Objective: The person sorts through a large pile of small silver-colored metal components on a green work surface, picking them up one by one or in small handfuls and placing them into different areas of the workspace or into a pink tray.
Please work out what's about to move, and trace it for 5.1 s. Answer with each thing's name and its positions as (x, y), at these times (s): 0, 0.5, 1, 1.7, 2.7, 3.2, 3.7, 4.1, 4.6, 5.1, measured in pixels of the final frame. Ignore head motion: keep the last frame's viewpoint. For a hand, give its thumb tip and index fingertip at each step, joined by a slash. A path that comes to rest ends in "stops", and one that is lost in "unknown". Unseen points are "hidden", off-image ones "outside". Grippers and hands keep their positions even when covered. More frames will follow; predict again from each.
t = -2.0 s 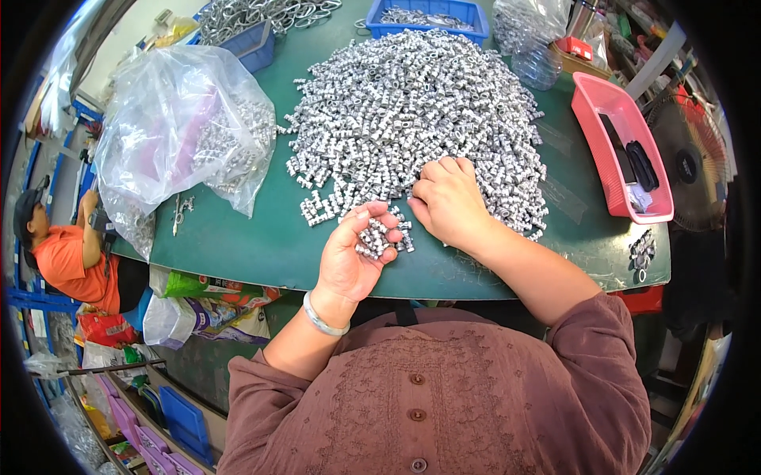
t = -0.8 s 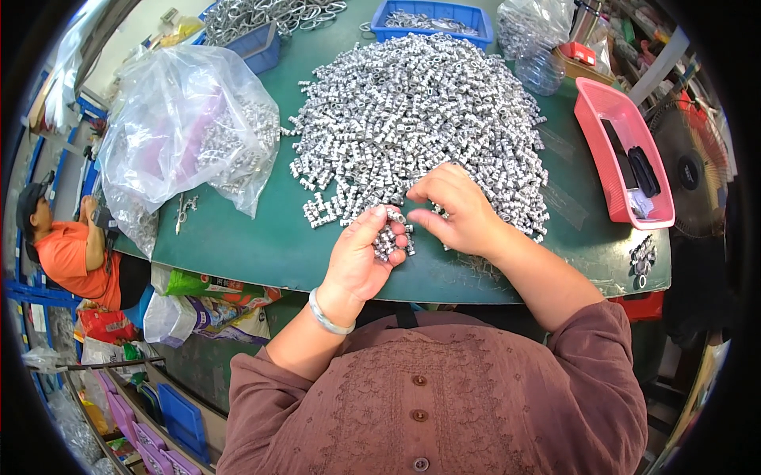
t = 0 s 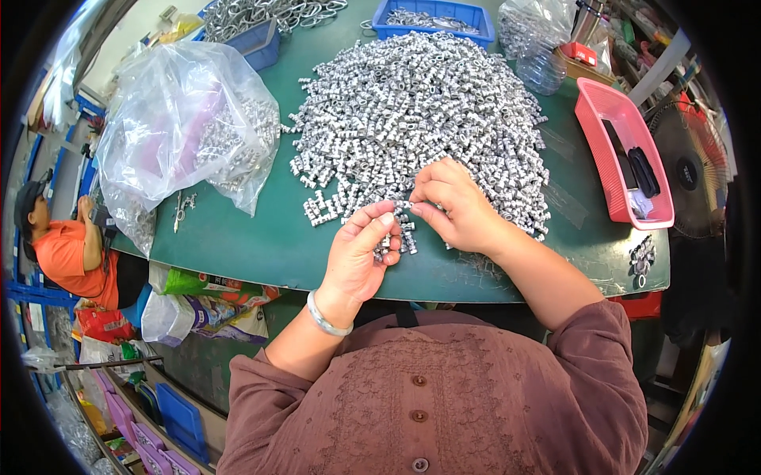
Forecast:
small silver metal component: hidden hidden hidden hidden hidden (408, 220) (406, 208) (405, 213) (384, 220) hidden
left hand: (387, 218)/(392, 209) (376, 206)/(393, 211) (375, 208)/(391, 214) (373, 211)/(385, 222) (375, 203)/(387, 209) (365, 205)/(382, 209) (381, 212)/(395, 202) (385, 211)/(400, 202) (363, 210)/(382, 205) (380, 217)/(383, 209)
right hand: (418, 210)/(422, 204) (419, 197)/(413, 180) (414, 198)/(415, 184) (419, 195)/(419, 188) (419, 234)/(417, 221) (427, 221)/(422, 214) (426, 211)/(427, 205) (423, 213)/(426, 211) (418, 231)/(417, 222) (419, 221)/(417, 214)

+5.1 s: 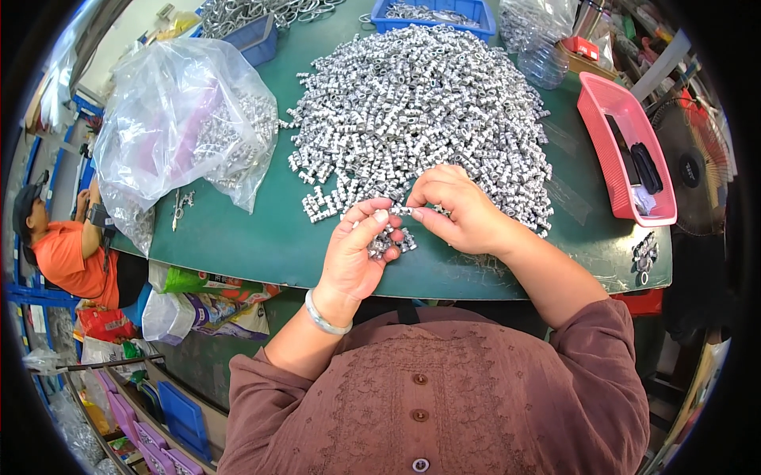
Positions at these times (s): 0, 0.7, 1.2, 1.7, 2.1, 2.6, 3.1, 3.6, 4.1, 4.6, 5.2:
handful of small silver metal components: (380, 242) (365, 236) (99, 164) hidden hidden hidden hidden hidden hidden hidden hidden
handful of small silver metal components: hidden hidden hidden hidden (392, 238) (351, 250) (362, 261) (367, 266) (351, 260) (370, 277) (362, 265)
left hand: (380, 213)/(383, 205) (353, 207)/(364, 207) (82, 148)/(91, 145) (272, 179)/(266, 152) (387, 241)/(390, 229) (343, 244)/(349, 233) (360, 247)/(366, 236) (365, 241)/(375, 238) (340, 237)/(355, 237) (372, 249)/(383, 246) (352, 248)/(362, 244)
right hand: (420, 217)/(418, 209) (416, 244)/(415, 228) (429, 222)/(418, 219) (430, 223)/(423, 186) (413, 245)/(410, 211) (415, 242)/(411, 232) (414, 240)/(412, 229) (397, 257)/(404, 243) (402, 253)/(404, 244) (402, 260)/(403, 253) (403, 228)/(387, 207)

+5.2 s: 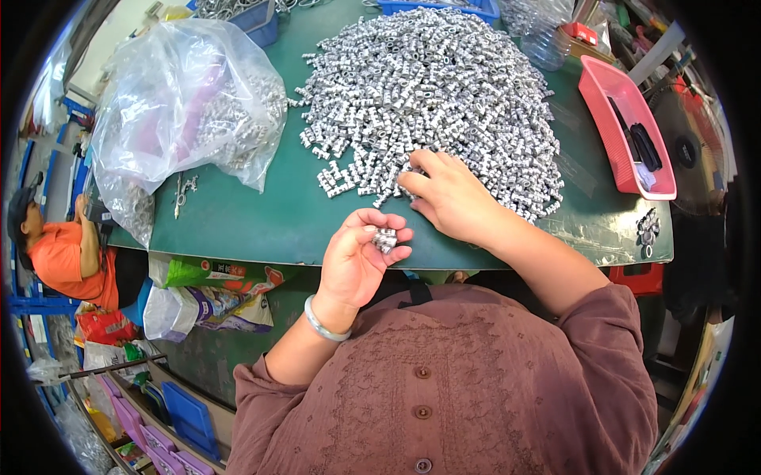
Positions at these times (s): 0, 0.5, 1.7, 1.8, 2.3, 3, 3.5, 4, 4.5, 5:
handful of small silver metal components: (384, 239) (390, 246) (389, 232) (391, 233) (392, 236) (397, 241) (404, 246) (401, 240) stops
small silver metal component: hidden hidden hidden hidden hidden (426, 188) (426, 188) (426, 188) (427, 202) (418, 216)
left hand: (374, 221)/(383, 216) (394, 221)/(397, 212) (383, 212)/(394, 213) (384, 211)/(395, 212) (386, 209)/(399, 203) (396, 210)/(407, 205) (404, 215)/(414, 210) (398, 212)/(411, 210) (392, 212)/(402, 209) (399, 208)/(408, 211)
right hand: (421, 202)/(406, 180) (435, 221)/(422, 196) (443, 202)/(442, 193) (440, 202)/(443, 190) (439, 206)/(434, 190) (449, 211)/(447, 201) (439, 220)/(445, 209) (437, 202)/(432, 178) (434, 214)/(432, 189) (430, 230)/(416, 184)

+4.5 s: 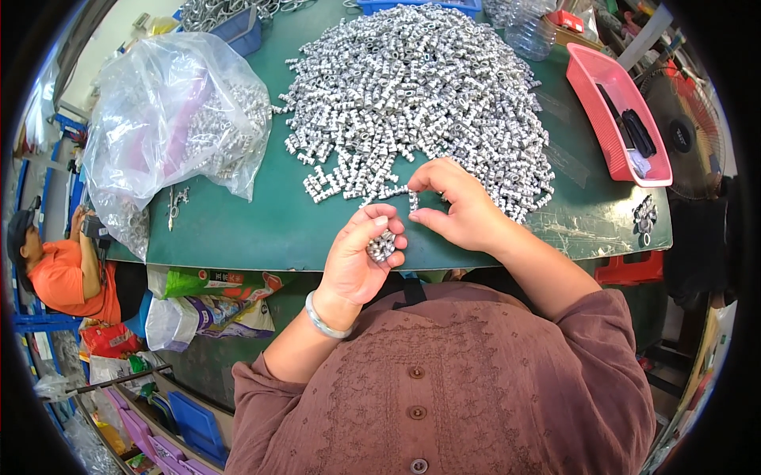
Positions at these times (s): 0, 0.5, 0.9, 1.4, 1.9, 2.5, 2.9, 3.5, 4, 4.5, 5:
handful of small silver metal components: (380, 246) (386, 245) (375, 237) (378, 245) (385, 242) (374, 237) (379, 236) (366, 236) (368, 234) (375, 239) (368, 235)
small silver metal component: (414, 202) (404, 216) (381, 215) hidden hidden hidden hidden hidden hidden hidden hidden
left hand: (378, 214)/(390, 210) (386, 209)/(395, 212) (366, 205)/(381, 211) (371, 209)/(380, 203) (385, 215)/(389, 202) (364, 216)/(373, 205) (389, 216)/(387, 196) (357, 206)/(367, 211) (355, 203)/(367, 201) (365, 204)/(374, 202) (358, 206)/(368, 201)
right hand: (422, 213)/(418, 189) (418, 230)/(398, 185) (404, 202)/(389, 180) (410, 207)/(395, 178) (418, 195)/(402, 171) (424, 185)/(420, 177) (412, 210)/(405, 203) (398, 198)/(396, 189) (409, 198)/(399, 192) (387, 215)/(388, 214) (409, 213)/(394, 174)

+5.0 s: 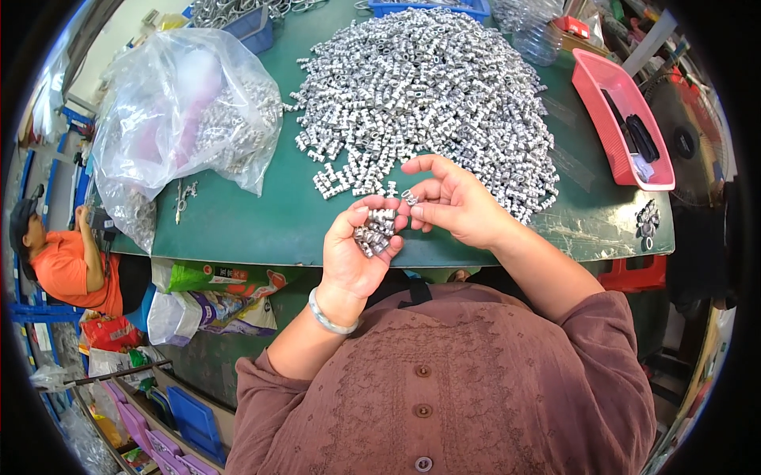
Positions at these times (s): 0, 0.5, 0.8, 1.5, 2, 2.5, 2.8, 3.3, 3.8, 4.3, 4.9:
handful of small silver metal components: (375, 233) (390, 240) (381, 237) (362, 240) (385, 241) (374, 241) (373, 240) (387, 243) (381, 237) (384, 237) (176, 179)
left hand: (365, 203)/(374, 198) (393, 212)/(396, 200) (374, 204)/(382, 205) (356, 208)/(364, 202) (383, 205)/(395, 216) (368, 209)/(385, 220) (366, 208)/(382, 215) (383, 223)/(393, 216) (368, 207)/(384, 200) (377, 207)/(387, 205) (150, 146)/(169, 137)
right hand: (415, 211)/(401, 172) (414, 221)/(406, 175) (416, 198)/(400, 170) (414, 196)/(405, 180) (411, 217)/(389, 190) (409, 184)/(406, 182) (415, 187)/(410, 182) (430, 182)/(425, 174) (418, 199)/(415, 187) (412, 215)/(408, 191) (385, 191)/(360, 148)

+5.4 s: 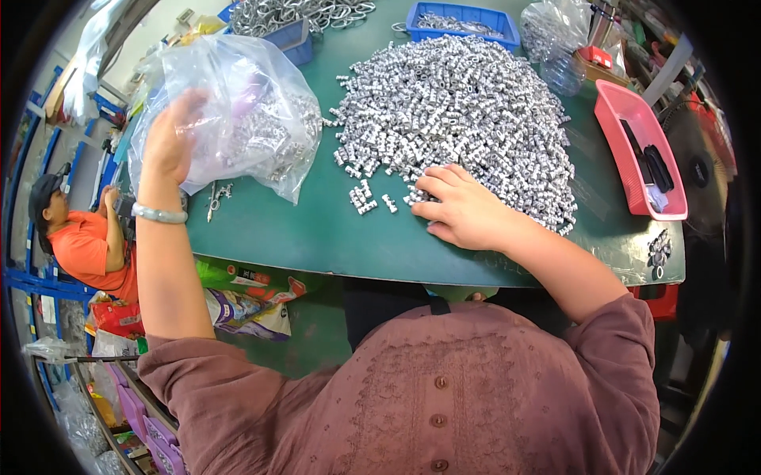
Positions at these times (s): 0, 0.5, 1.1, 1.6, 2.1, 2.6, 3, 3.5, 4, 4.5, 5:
handful of small silver metal components: hidden (368, 208) (405, 234) (441, 240) (449, 240) (456, 257) (435, 250) (441, 261) (445, 257) (437, 267) (440, 255)
left hand: (180, 96)/(193, 91) (368, 217)/(361, 205) (404, 241)/(396, 223) (435, 247)/(429, 201) (444, 248)/(446, 209) (458, 242)/(464, 239) (434, 238)/(438, 236) (444, 243)/(451, 238) (441, 237)/(450, 241) (439, 235)/(446, 241) (464, 248)/(465, 237)
right hand: (433, 227)/(420, 209) (399, 216)/(411, 206) (444, 230)/(445, 222) (477, 237)/(477, 228) (486, 240)/(483, 230) (484, 243)/(482, 220) (482, 237)/(480, 225) (479, 245)/(479, 237) (473, 234)/(469, 211) (472, 240)/(467, 206) (474, 238)/(470, 192)

